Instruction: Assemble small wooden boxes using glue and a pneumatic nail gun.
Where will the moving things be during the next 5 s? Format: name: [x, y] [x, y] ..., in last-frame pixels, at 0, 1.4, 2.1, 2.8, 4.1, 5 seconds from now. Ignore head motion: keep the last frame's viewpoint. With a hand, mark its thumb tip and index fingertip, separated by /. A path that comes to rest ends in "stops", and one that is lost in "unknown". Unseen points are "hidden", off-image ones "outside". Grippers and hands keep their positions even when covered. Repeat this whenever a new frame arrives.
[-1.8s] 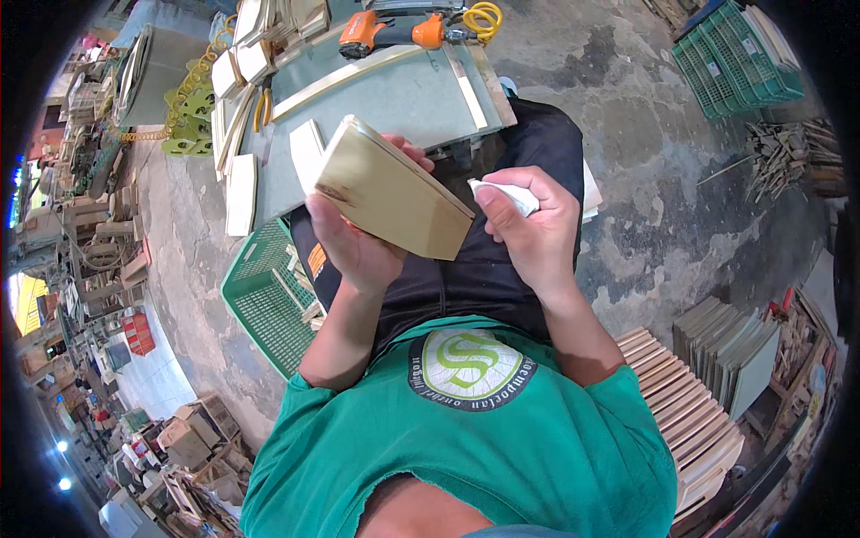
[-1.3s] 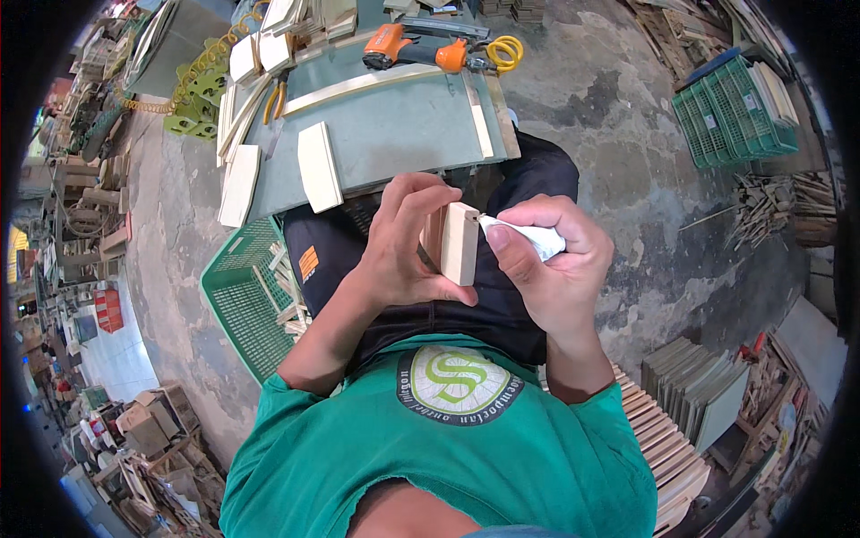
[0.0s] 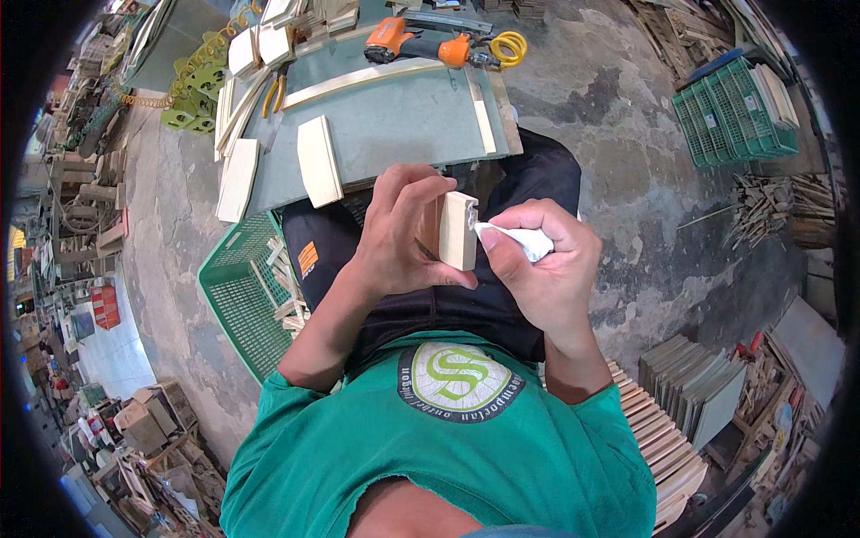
tapered wooden side panel: [453, 229] [405, 209] [409, 201] [416, 129] [398, 136] [398, 136]
small white glue tube: [521, 241] [512, 259] [533, 242] [543, 247] [361, 53] [397, 185]
left hand: [473, 289]/[449, 180] [324, 160]/[400, 163] [333, 152]/[402, 151] [445, 150]/[456, 140] [338, 309]/[344, 310] [330, 350]/[323, 353]
right hand: [486, 237]/[494, 226] [477, 253]/[488, 249] [508, 235]/[514, 230] [540, 230]/[542, 223] [357, 48]/[356, 50] [383, 177]/[392, 165]

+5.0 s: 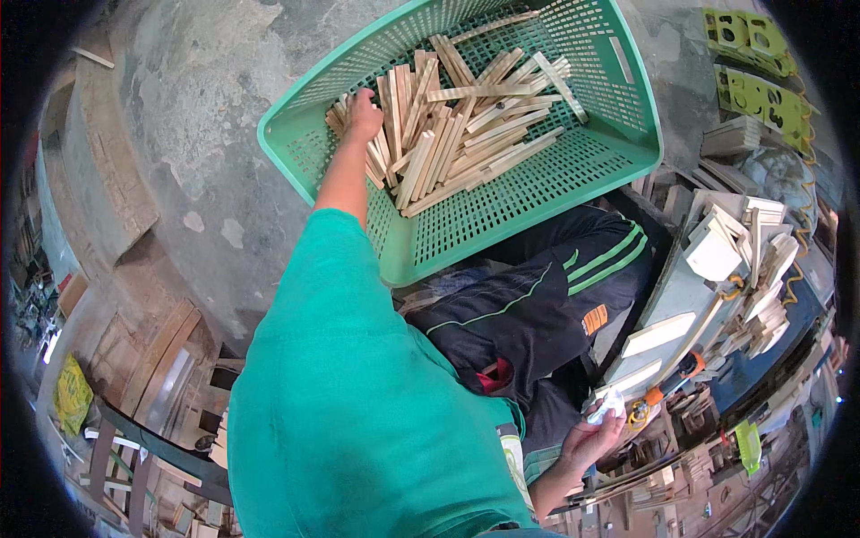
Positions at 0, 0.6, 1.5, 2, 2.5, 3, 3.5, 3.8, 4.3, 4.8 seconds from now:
small white glue tube: [606, 406] [595, 400] [595, 405] [593, 399] [595, 398] [596, 397] [597, 395] [598, 397] [599, 395] [672, 362]
pair of wooden slats: hidden hidden hidden hidden hidden hidden hidden [354, 133] [410, 114] [602, 252]
single curved wooden slat: hidden hidden [455, 71] [450, 70] [490, 38] stops
left hand: [376, 109]/[368, 94] [455, 93]/[463, 83] [433, 110]/[436, 105] [457, 93]/[455, 81] [482, 66]/[476, 58] [412, 95]/[403, 98] [361, 109]/[347, 113] [366, 110]/[349, 114] [429, 79]/[417, 80] [658, 211]/[647, 212]
right hand: [616, 411]/[619, 401] [602, 406]/[607, 393] [600, 412]/[605, 401] [599, 405]/[604, 393] [603, 402]/[607, 391] [604, 402]/[607, 390] [606, 400]/[610, 388] [605, 404]/[610, 391] [604, 406]/[611, 390] [674, 374]/[683, 364]

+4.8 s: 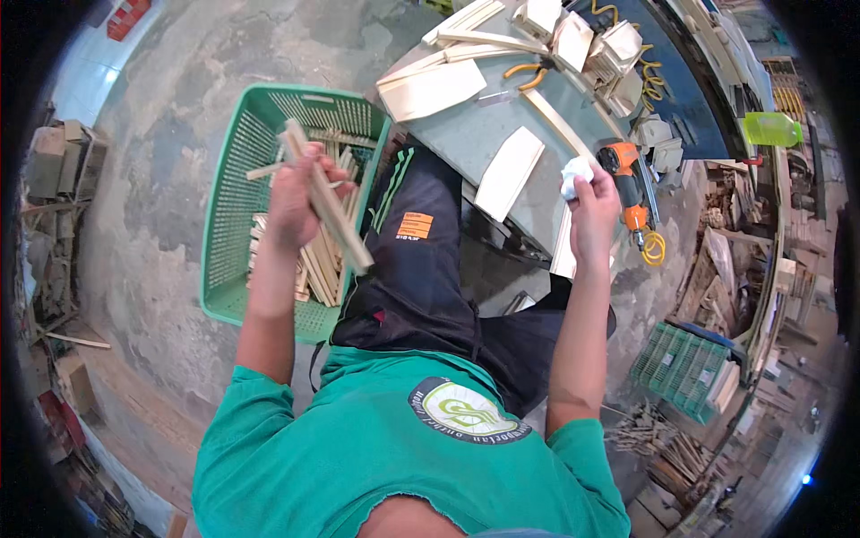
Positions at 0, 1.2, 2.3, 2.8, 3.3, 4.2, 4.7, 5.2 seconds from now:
small white glue tube: [576, 175] [561, 147] stops
pair of wooden slats: [325, 196] [546, 286] [541, 267] [538, 265] [479, 261] [277, 248] hidden hidden
left hand: [305, 149]/[318, 153] [577, 250]/[583, 205] [563, 207]/[552, 170] [562, 214]/[562, 176] [477, 218]/[459, 174] [289, 243]/[278, 245] [304, 214]/[295, 208] [308, 217]/[304, 218]
right hand: [577, 176]/[580, 162] [522, 333]/[533, 317] [520, 345]/[538, 318] [513, 345]/[528, 322] [496, 336]/[508, 309] [427, 266]/[433, 248] [426, 266]/[433, 251] [422, 271]/[425, 254]

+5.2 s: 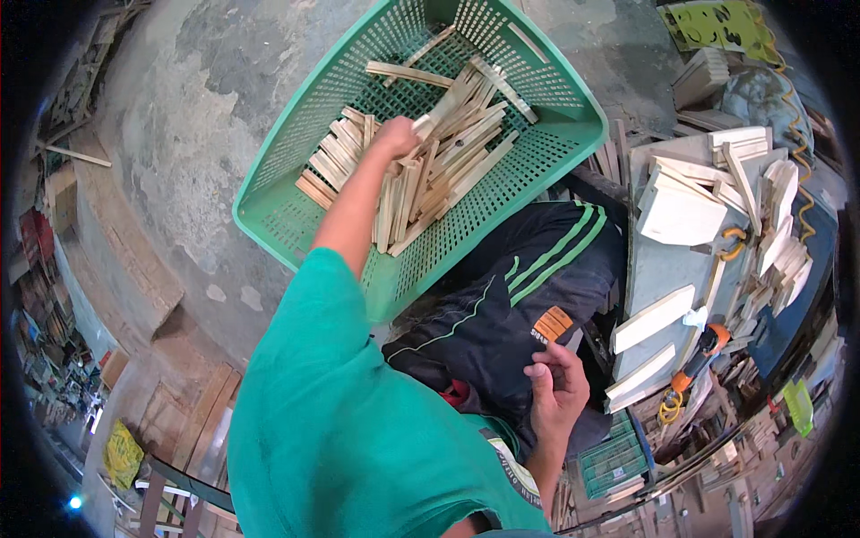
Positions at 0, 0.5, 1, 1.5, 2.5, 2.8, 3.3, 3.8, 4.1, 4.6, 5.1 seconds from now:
pair of curved wooden slats: [437, 114] [519, 210] [614, 371] [620, 430] [612, 445] [610, 460] [605, 472] [604, 464] [600, 443] [587, 419] [581, 416]
left hand: [418, 143]/[412, 139] [529, 228]/[535, 228] [664, 360]/[667, 341] [668, 434]/[697, 398] [663, 447]/[685, 417] [646, 479]/[678, 461] [620, 509]/[654, 504] [644, 483]/[673, 459] [658, 429]/[673, 393] [639, 373]/[636, 338] [633, 366]/[630, 333]
right hand: [538, 364]/[549, 344] [508, 285]/[545, 266] [556, 405]/[584, 392] [553, 449]/[578, 428] [550, 452]/[572, 453] [549, 455]/[565, 454] [551, 449]/[562, 456] [549, 460]/[561, 462] [542, 470]/[565, 457] stops

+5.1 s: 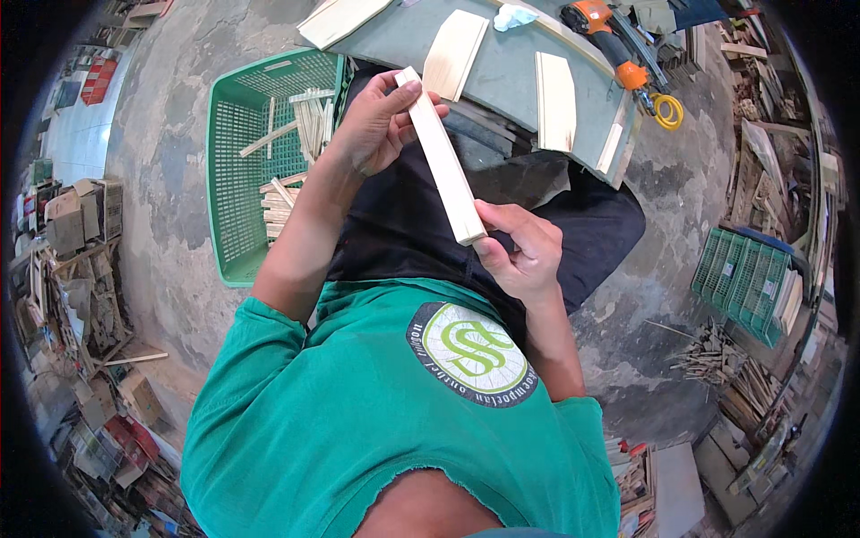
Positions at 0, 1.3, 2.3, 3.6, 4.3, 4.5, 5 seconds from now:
pair of curved wooden slats: [442, 156] [377, 170] [402, 154] [444, 168] [448, 165] [450, 159] [441, 153]
left hand: [412, 79]/[413, 78] [303, 152]/[306, 148] [276, 223]/[273, 223] [311, 201]/[303, 193] [313, 165]/[297, 161] [299, 161]/[285, 155] [354, 140]/[345, 135]
right hand: [469, 238]/[477, 204] [393, 213]/[415, 196] [400, 194]/[425, 179] [437, 201]/[461, 193] [437, 195]/[464, 189] [437, 190]/[463, 185] [429, 181]/[457, 176]

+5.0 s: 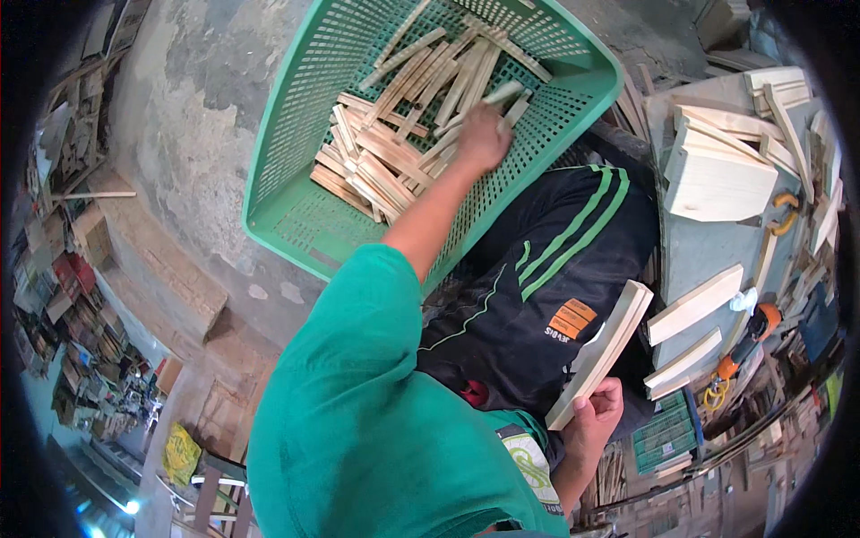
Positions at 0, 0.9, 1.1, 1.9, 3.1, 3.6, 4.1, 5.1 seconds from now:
pair of curved wooden slats: [602, 355] [608, 366] [609, 369] [523, 358] [525, 426] stops
pair of wooden slats: hidden [480, 107] [480, 92] [515, 235] [626, 408] [607, 424] [609, 417] [614, 424]
left hand: [499, 127]/[492, 108] [484, 91]/[477, 89] [479, 89]/[473, 91] [513, 276]/[528, 226] [603, 433]/[609, 405] [641, 432]/[691, 398] [652, 428]/[688, 391] [668, 414]/[701, 359]
right hand: [580, 397]/[593, 389] [583, 407]/[597, 399] [585, 409]/[598, 401] [531, 397]/[544, 398] [582, 425]/[596, 413] [570, 429]/[588, 413] [574, 418]/[591, 407] [551, 446]/[584, 444]

